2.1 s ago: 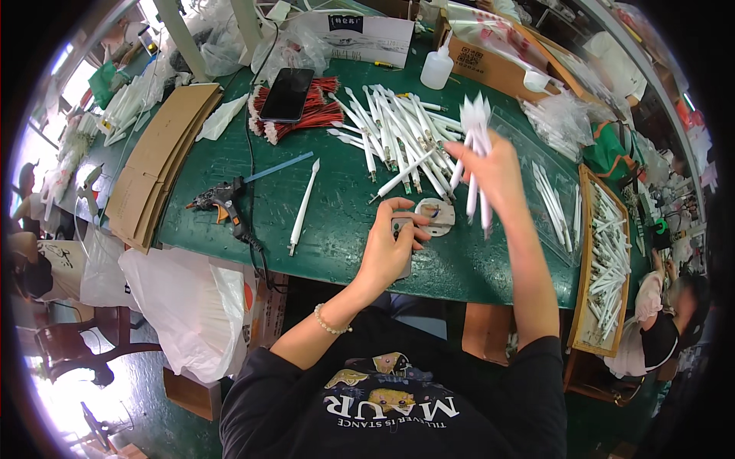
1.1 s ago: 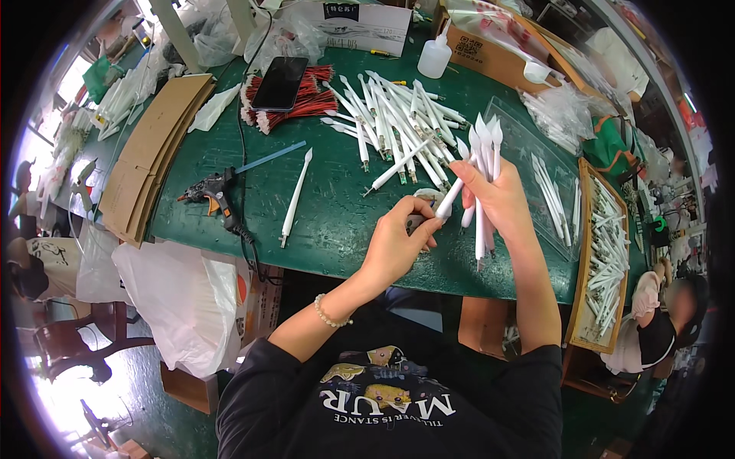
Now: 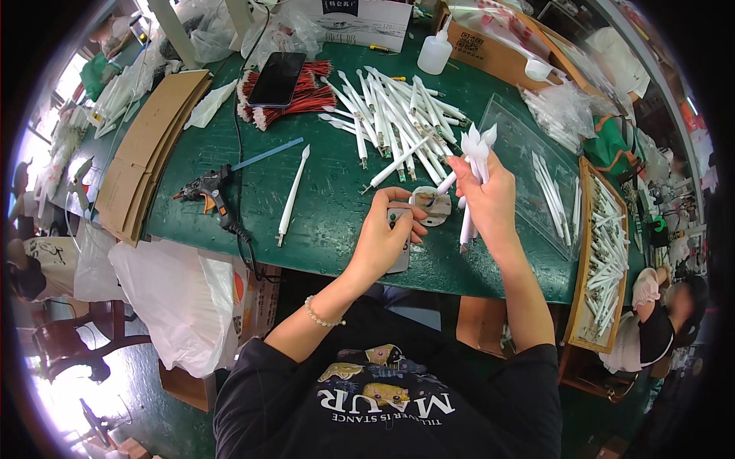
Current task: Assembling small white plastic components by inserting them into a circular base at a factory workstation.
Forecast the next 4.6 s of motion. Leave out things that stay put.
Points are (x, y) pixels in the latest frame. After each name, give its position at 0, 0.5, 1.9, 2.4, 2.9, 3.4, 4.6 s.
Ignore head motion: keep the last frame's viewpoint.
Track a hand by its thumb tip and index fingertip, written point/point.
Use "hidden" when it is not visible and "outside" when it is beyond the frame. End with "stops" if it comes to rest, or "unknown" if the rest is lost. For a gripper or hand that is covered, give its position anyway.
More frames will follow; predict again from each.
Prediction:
bunch of white LED candles: (474, 178) hidden (483, 179) (491, 180) (484, 176) (482, 176) (475, 175)
small grey remote control: (397, 242) (396, 242) (401, 264) (398, 244) stops
left hand: (409, 214)/(407, 196) (407, 216)/(406, 199) (442, 238)/(444, 240) (412, 216)/(410, 201) stops

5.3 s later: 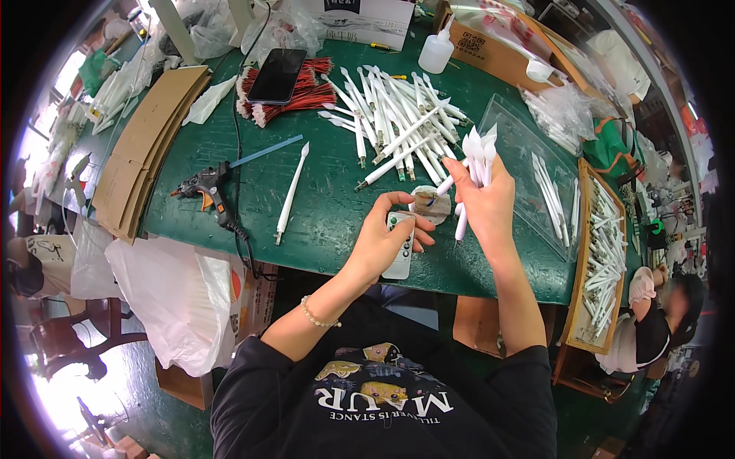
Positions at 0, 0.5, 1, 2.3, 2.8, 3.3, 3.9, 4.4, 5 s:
bunch of white LED candles: (475, 174) (473, 174) hidden (472, 178) (465, 176) (467, 168) (462, 133) (482, 179) (475, 173)

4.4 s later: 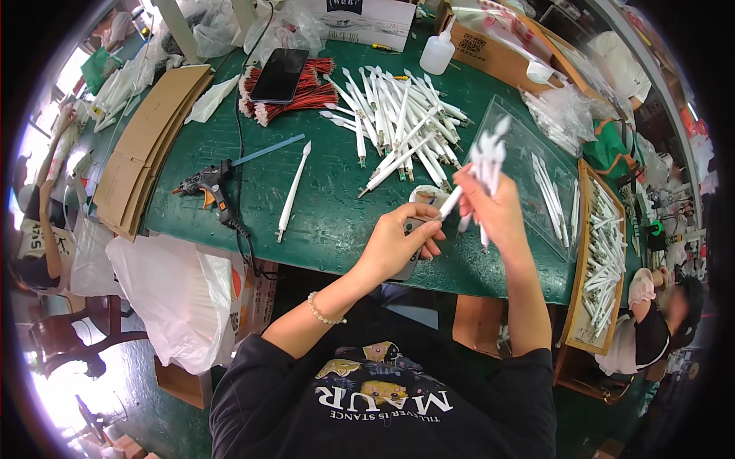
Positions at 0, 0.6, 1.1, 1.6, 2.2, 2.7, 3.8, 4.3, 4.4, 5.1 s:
bunch of white LED candles: (482, 178) (475, 173) (462, 169) (462, 169) (452, 112) (474, 172) (460, 166) (455, 167) stops
left hand: (435, 224)/(435, 219) (413, 213)/(410, 195) (412, 214)/(408, 195) (411, 217)/(408, 200) (417, 216)/(419, 200) (429, 226)/(430, 224) (409, 214)/(406, 196) (410, 217)/(407, 197) stops
right hand: (462, 173)/(460, 176) (456, 170)/(460, 168) (445, 169)/(457, 167) (445, 170)/(458, 166) (430, 107)/(434, 114) (458, 163)/(454, 174) (451, 169)/(454, 162) (445, 174)/(450, 159) stops

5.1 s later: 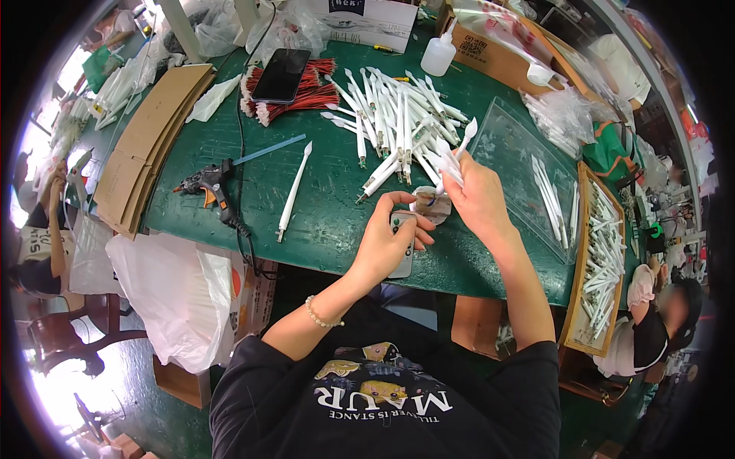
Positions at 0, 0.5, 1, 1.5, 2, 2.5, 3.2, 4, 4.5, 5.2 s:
bunch of white LED candles: (452, 164) (452, 161) (448, 148) (462, 117) (452, 175) (468, 175) (458, 170) (452, 115) (482, 152) (494, 177)
right hand: (444, 173)/(450, 158) (443, 169)/(450, 155) (441, 155)/(450, 149) (442, 103)/(444, 124) (439, 185)/(434, 192) (449, 177)/(459, 170) (440, 174)/(452, 170) (432, 121)/(448, 128) (474, 130)/(464, 156) (488, 157)/(474, 173)

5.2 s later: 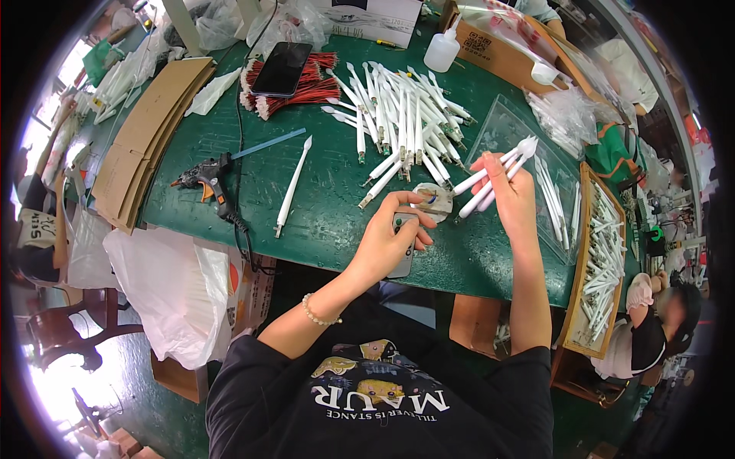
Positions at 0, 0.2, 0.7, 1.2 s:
bunch of white LED candles: (496, 176) (488, 176) (477, 176) (471, 175)
right hand: (491, 155)/(476, 171) (480, 161)/(472, 171) (460, 168)/(459, 175) (451, 164)/(452, 173)

